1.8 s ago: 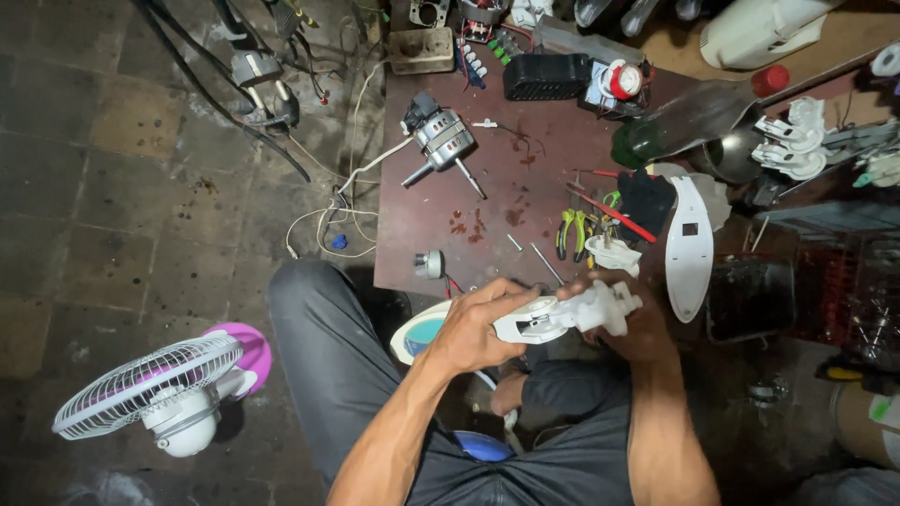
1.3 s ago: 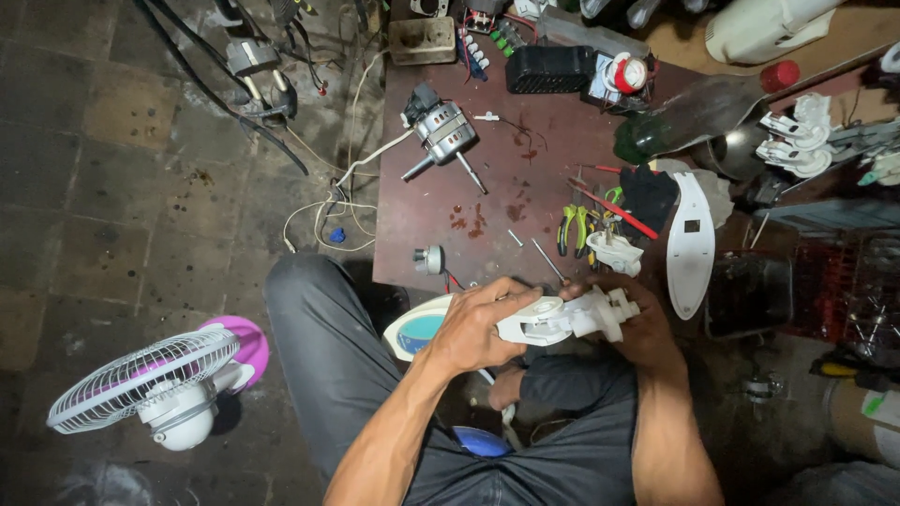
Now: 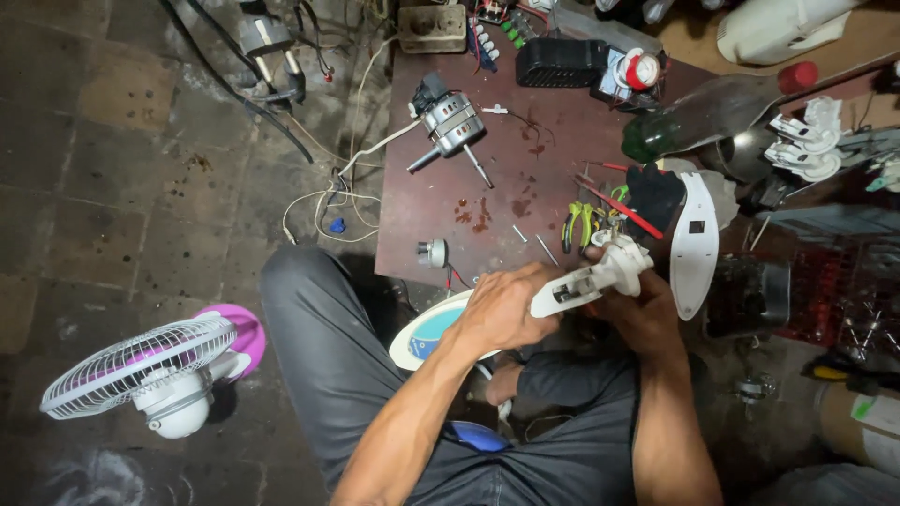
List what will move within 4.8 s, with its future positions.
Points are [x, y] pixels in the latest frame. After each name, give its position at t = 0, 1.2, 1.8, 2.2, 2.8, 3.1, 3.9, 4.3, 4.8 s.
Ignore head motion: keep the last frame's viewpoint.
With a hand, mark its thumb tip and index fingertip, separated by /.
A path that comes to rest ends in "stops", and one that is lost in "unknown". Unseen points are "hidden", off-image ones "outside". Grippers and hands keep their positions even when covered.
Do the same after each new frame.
white fan stand housing with blue panel and neck joint: [495, 312] [510, 309] [517, 307] [531, 311] [532, 314] [534, 315] [533, 322] [530, 330] [529, 331]
left hand: [552, 320]/[562, 276] [571, 299]/[559, 274] [567, 297]/[554, 273] [575, 296]/[558, 276] [573, 293]/[567, 280] [576, 299]/[561, 283] [581, 303]/[555, 285] [579, 297]/[567, 288] [575, 301]/[568, 294]
right hand: [604, 296]/[607, 261] [638, 242]/[600, 235] [620, 230]/[607, 219] [598, 215]/[583, 252] [587, 213]/[576, 247] [601, 222]/[579, 252] [616, 246]/[569, 260] [595, 229]/[563, 243] [605, 225]/[568, 241]

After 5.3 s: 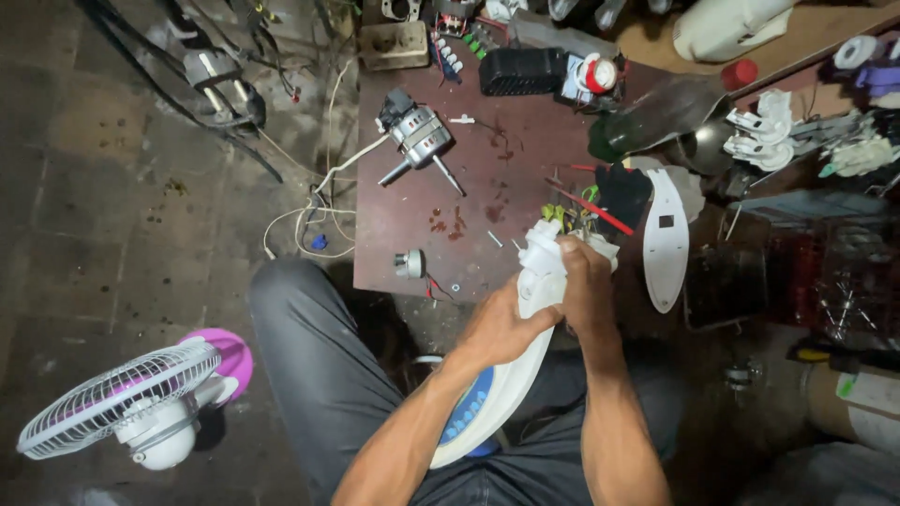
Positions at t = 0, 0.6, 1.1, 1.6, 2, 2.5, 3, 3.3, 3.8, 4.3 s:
white fan stand housing with blue panel and neck joint: [512, 343] [508, 350] [507, 353] [508, 358] [507, 358] [511, 360] [515, 364] [518, 363] [519, 367] [521, 370]
left hand: [557, 312]/[538, 292] [551, 327]/[538, 291] [554, 338]/[538, 293] [566, 341]/[542, 293] [562, 346]/[544, 292] [548, 354]/[545, 295] [548, 373]/[555, 287] [551, 379]/[561, 277] [545, 383]/[563, 281] [538, 378]/[565, 286]
right hand: [571, 237]/[554, 245] [560, 251]/[541, 251] [569, 260]/[545, 250] [569, 271]/[546, 250] [584, 267]/[551, 248] [597, 270]/[563, 253] [609, 292]/[568, 257] [616, 300]/[574, 253] [528, 383]/[547, 344] [499, 391]/[548, 345]

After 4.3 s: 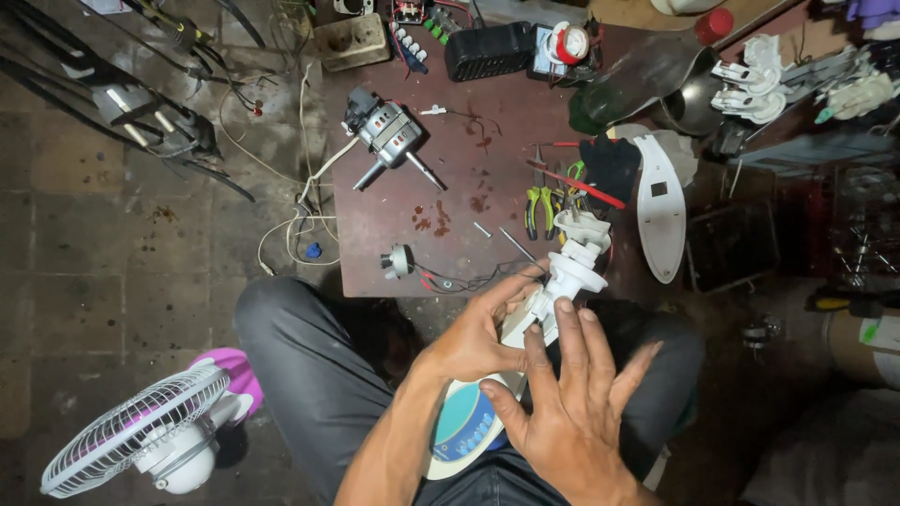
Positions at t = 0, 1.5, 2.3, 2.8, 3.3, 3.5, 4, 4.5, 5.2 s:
white fan stand housing with blue panel and neck joint: [506, 360] [508, 356] [509, 354] [504, 345] [503, 327] [497, 322] [495, 324] [448, 276] [452, 249]
left hand: [527, 366]/[547, 268] [529, 366]/[543, 269] [529, 358]/[543, 268] [525, 351]/[535, 248] [512, 328]/[521, 242] [526, 330]/[519, 234] [530, 329]/[518, 237] [470, 259]/[434, 193] [475, 227]/[435, 165]
right hand: [483, 384]/[531, 332] [489, 381]/[529, 343] [481, 373]/[530, 332] [484, 357]/[525, 313] [482, 346]/[522, 304] [499, 351]/[528, 310] [599, 251]/[611, 226] [554, 258]/[556, 249] [583, 219]/[584, 219]

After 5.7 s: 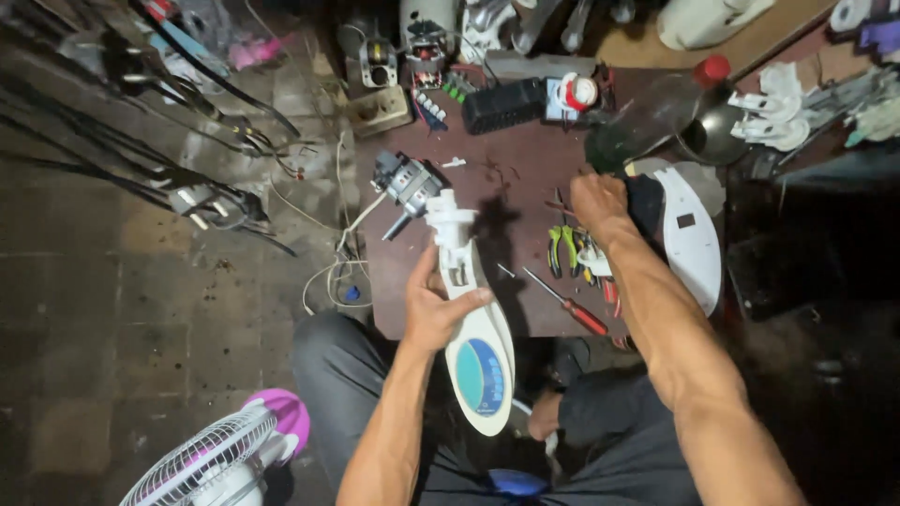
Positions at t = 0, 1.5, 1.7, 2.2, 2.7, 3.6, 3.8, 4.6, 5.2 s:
white fan stand housing with blue panel and neck joint: [471, 318] [490, 337] [489, 337] [491, 333] [491, 333] [489, 330] [482, 336] [491, 359] [498, 366]
screwdriver with bright red handle: hidden [529, 399] [519, 390] [514, 387] [512, 389] [615, 402] [577, 236] [528, 227] [528, 227]
left hand: [493, 298]/[456, 237] [507, 324]/[478, 256] [503, 328]/[477, 258] [508, 321]/[474, 252] [505, 319]/[473, 253] [508, 321]/[483, 257] [508, 328]/[479, 260] [519, 358]/[511, 288] [518, 360]/[518, 304]
right hand: [583, 196]/[583, 197] [490, 352]/[497, 335] [486, 346]/[494, 333] [484, 344]/[492, 331] [484, 343]/[491, 333] [566, 336]/[566, 337] [569, 248]/[582, 258] [592, 234]/[528, 211] [526, 262]/[506, 244]

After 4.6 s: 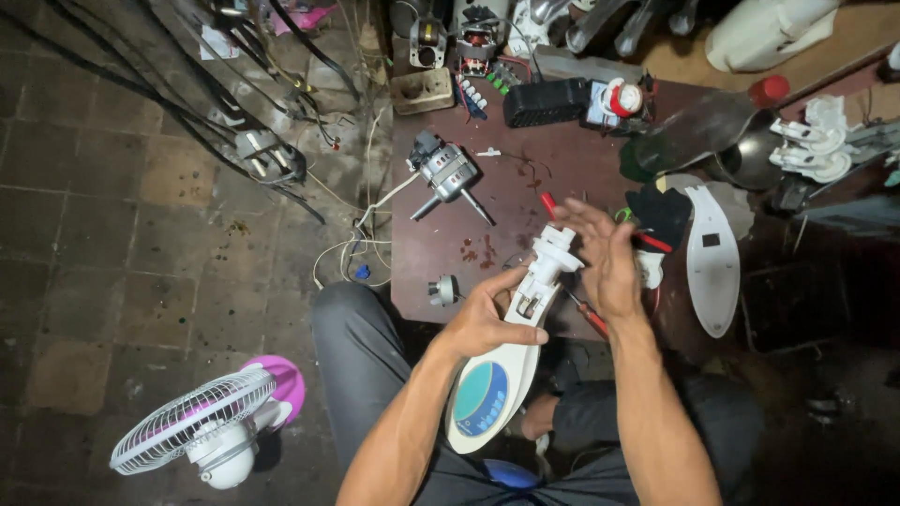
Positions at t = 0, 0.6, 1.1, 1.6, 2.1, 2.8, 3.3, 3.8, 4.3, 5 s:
left hand: [540, 345]/[539, 276] [537, 347]/[542, 293] [554, 346]/[555, 287] [554, 351]/[560, 291] [556, 354]/[558, 291] [544, 354]/[555, 297] [542, 349]/[552, 299] [528, 352]/[537, 313] [523, 355]/[534, 314] [507, 281]/[539, 291]
right hand: [633, 227]/[567, 200] [564, 247]/[542, 230] [584, 253]/[561, 235] [585, 260]/[562, 243] [576, 268]/[553, 253] [564, 273]/[542, 262] [549, 273]/[530, 259] [529, 262]/[515, 256] [529, 267]/[516, 262] [540, 265]/[518, 258]

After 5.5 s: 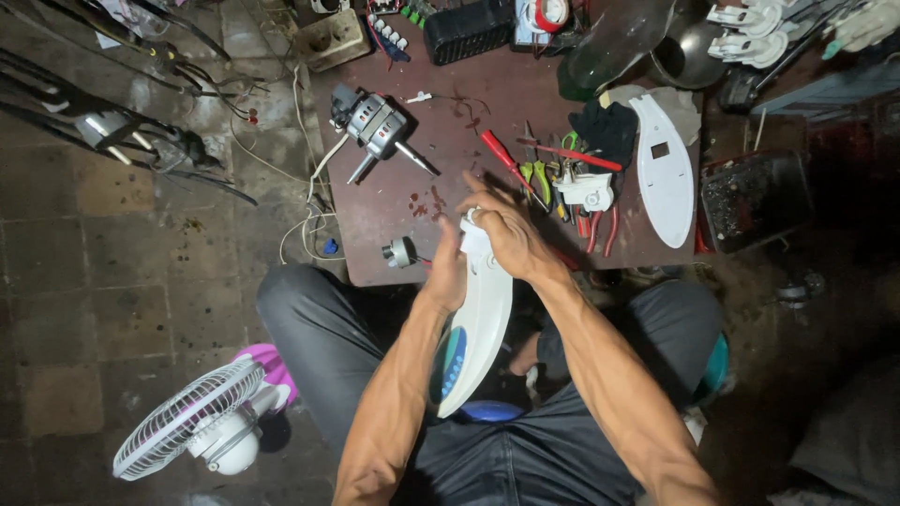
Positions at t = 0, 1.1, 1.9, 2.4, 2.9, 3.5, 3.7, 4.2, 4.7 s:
small metal pin: hidden [483, 208] [487, 245] [485, 248] [477, 250] [473, 255] hidden hidden hidden
left hand: [442, 223]/[497, 225] [413, 204]/[461, 211] [420, 208]/[466, 215] [427, 208]/[471, 216] [431, 204]/[478, 212] [437, 205]/[476, 213] stops
right hand: [478, 219]/[455, 212] [496, 215]/[497, 206] [506, 251]/[499, 249] [497, 256]/[498, 253] [480, 258]/[485, 256] [470, 260]/[478, 255] [466, 264]/[478, 255] [467, 266]/[477, 255] [471, 257]/[482, 258]

